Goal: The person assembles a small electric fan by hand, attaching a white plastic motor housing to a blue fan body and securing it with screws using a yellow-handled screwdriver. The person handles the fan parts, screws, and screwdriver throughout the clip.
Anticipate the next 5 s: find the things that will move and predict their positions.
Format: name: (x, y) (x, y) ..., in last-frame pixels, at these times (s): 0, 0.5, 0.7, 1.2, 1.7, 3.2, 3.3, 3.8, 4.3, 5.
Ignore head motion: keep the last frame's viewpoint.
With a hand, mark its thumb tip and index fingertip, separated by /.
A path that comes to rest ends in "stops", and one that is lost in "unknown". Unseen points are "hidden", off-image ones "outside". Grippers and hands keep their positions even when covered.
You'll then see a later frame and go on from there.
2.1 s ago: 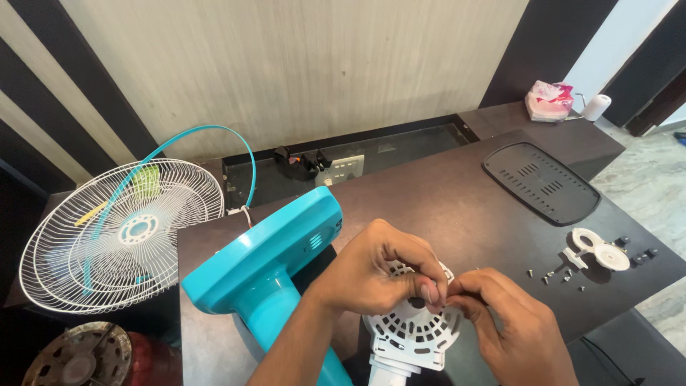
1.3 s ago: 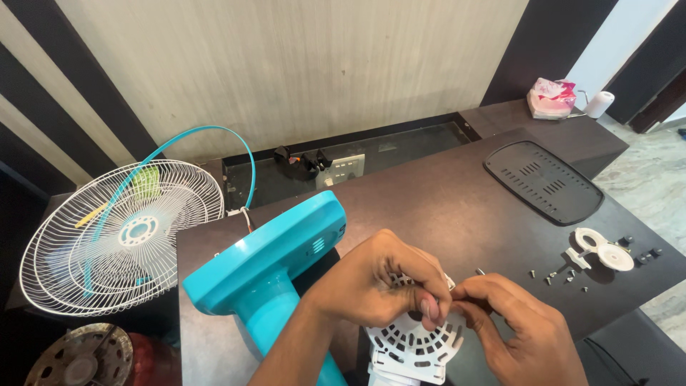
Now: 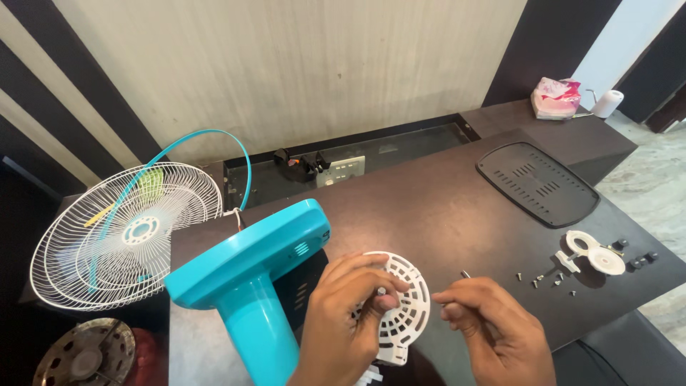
white plastic motor housing: (390, 305) (387, 306) (386, 307) (390, 313) (389, 315) (387, 315) (387, 315) (389, 316) (391, 317) (385, 321)
small metal screw: (439, 303) (419, 306) (414, 305) (416, 306) (412, 311) hidden hidden hidden hidden hidden
left hand: (390, 294)/(392, 299) (380, 295)/(389, 298) (389, 294)/(387, 299) (377, 320)/(394, 314) (393, 307)/(399, 316) (393, 300)/(401, 310) (391, 304)/(400, 314) (404, 299)/(404, 318) (403, 299)/(403, 317) (389, 300)/(400, 316)
right hand: (448, 305)/(437, 298) (432, 314)/(421, 298) (432, 310)/(419, 295) (429, 312)/(420, 294) (431, 314)/(420, 300) (423, 312)/(417, 297) (425, 311)/(416, 297) (423, 313)/(416, 300) (430, 323)/(414, 304) (418, 322)/(410, 308)

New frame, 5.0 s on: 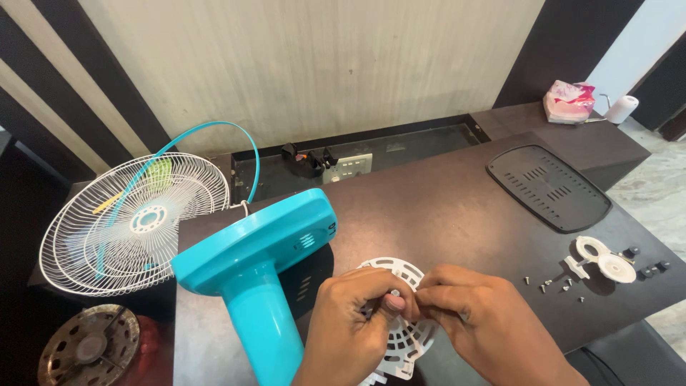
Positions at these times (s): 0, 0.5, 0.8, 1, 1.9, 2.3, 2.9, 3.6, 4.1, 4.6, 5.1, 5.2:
yellow-handled screwdriver: (475, 268) (475, 268) (475, 268) (475, 268) (475, 268) (475, 268) (475, 268) (475, 268) (475, 268) (499, 307) (562, 329) (569, 336)
left hand: (398, 294)/(408, 310) (400, 289)/(410, 309) (402, 292)/(411, 308) (404, 291)/(412, 311) (398, 297)/(413, 311) (402, 296)/(413, 308) (406, 297)/(417, 310) (405, 298)/(417, 310) (409, 294)/(419, 310) (409, 287)/(418, 312) stops
right hand: (426, 317)/(418, 303) (428, 306)/(417, 298) (421, 305)/(416, 302) (431, 317)/(422, 308) (431, 328)/(422, 315) (430, 325)/(422, 308) (439, 326)/(423, 310) (439, 328)/(432, 317) (463, 298)/(475, 292) (507, 322)/(506, 287) (544, 342)/(537, 321) (588, 340)/(556, 353)

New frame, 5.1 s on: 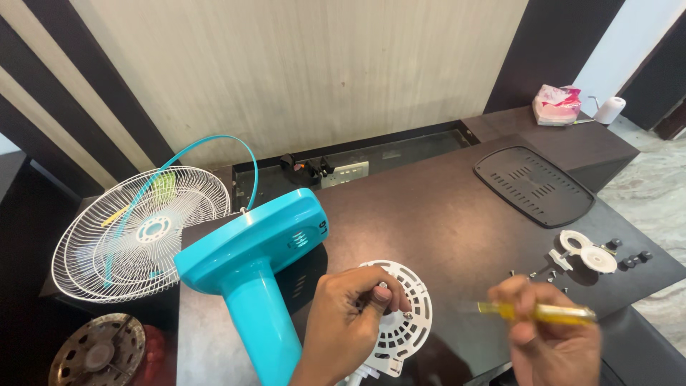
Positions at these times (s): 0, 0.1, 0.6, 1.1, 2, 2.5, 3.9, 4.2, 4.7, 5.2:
yellow-handled screwdriver: (533, 312) (534, 315) (457, 320) (437, 339) (447, 347) (451, 352) (470, 314) (468, 313) (467, 314) (463, 323)
left hand: (395, 279)/(397, 308) (395, 278)/(396, 308) (394, 282)/(398, 303) (388, 281)/(398, 303) (394, 286)/(401, 309) (395, 285)/(402, 306) (393, 305)/(406, 303) (400, 295)/(405, 303) (402, 291)/(408, 304) (404, 287)/(408, 303)
right hand: (520, 328)/(516, 310) (557, 321)/(530, 336) (416, 323)/(409, 299) (436, 331)/(409, 305) (440, 337)/(417, 313) (440, 336)/(422, 307) (429, 314)/(423, 308) (428, 314)/(424, 306) (427, 312)/(420, 305) (431, 320)/(426, 302)

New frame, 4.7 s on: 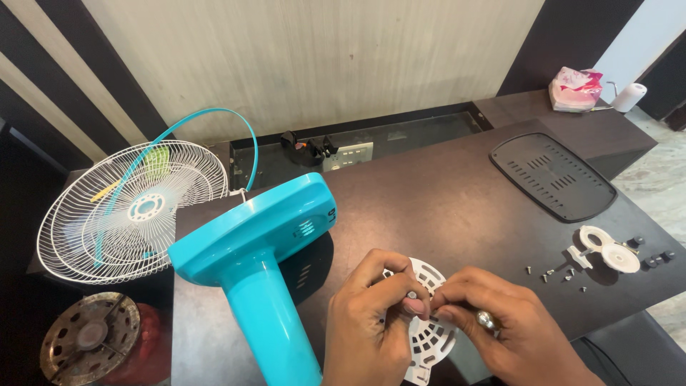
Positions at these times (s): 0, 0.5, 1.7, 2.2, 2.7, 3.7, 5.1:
yellow-handled screwdriver: (487, 320) (482, 329) (459, 334) (481, 323) (475, 322) (486, 312) (470, 329)
left hand: (418, 294)/(425, 309) (420, 289)/(425, 308) (409, 299)/(423, 294) (414, 294)/(423, 309) (417, 294)/(418, 308) (411, 282)/(423, 297) (412, 284)/(422, 300)
right hand: (443, 316)/(435, 307) (445, 323)/(441, 304) (464, 330)/(436, 312) (454, 324)/(432, 305) (443, 316)/(437, 301) (442, 318)/(438, 309) (456, 330)/(429, 306)

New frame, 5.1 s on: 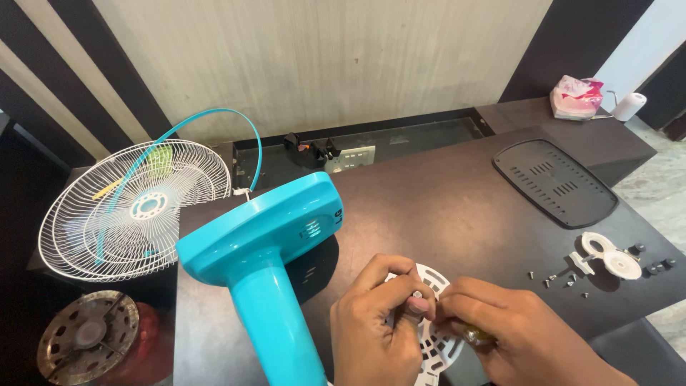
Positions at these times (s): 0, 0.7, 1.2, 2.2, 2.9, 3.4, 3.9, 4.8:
yellow-handled screwdriver: (475, 335) (502, 322) (484, 331) (465, 336) (477, 305) (457, 341) (471, 337) (496, 326)
left hand: (418, 289)/(429, 305) (426, 285)/(428, 304) (423, 285)/(427, 304) (412, 293)/(424, 304) (412, 300)/(420, 302) (411, 303)/(425, 309) (420, 300)/(431, 310) (423, 296)/(431, 309)
right hand: (461, 335)/(434, 311) (453, 321)/(449, 308) (491, 331)/(446, 303) (461, 327)/(437, 309) (442, 313)/(429, 307) (454, 333)/(441, 311) (468, 337)/(448, 323) (457, 330)/(440, 319)

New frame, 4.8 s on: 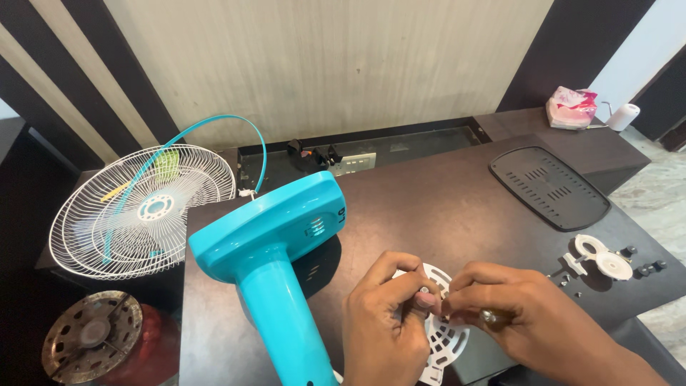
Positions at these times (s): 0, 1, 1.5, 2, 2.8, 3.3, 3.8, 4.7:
yellow-handled screwdriver: (494, 316) (485, 337) (469, 325) (477, 327) (470, 329) (541, 287) (499, 300) (456, 306)
left hand: (425, 287)/(433, 299) (422, 288)/(432, 300) (426, 290)/(437, 299) (424, 288)/(431, 298) (422, 290)/(432, 294) (432, 282)/(434, 292) (429, 283)/(434, 292) (428, 287)/(438, 282)
right hand: (458, 322)/(441, 310) (480, 333)/(445, 308) (466, 330)/(444, 314) (473, 335)/(442, 318) (477, 330)/(445, 310) (559, 293)/(533, 279) (502, 313)/(491, 266) (465, 327)/(437, 276)

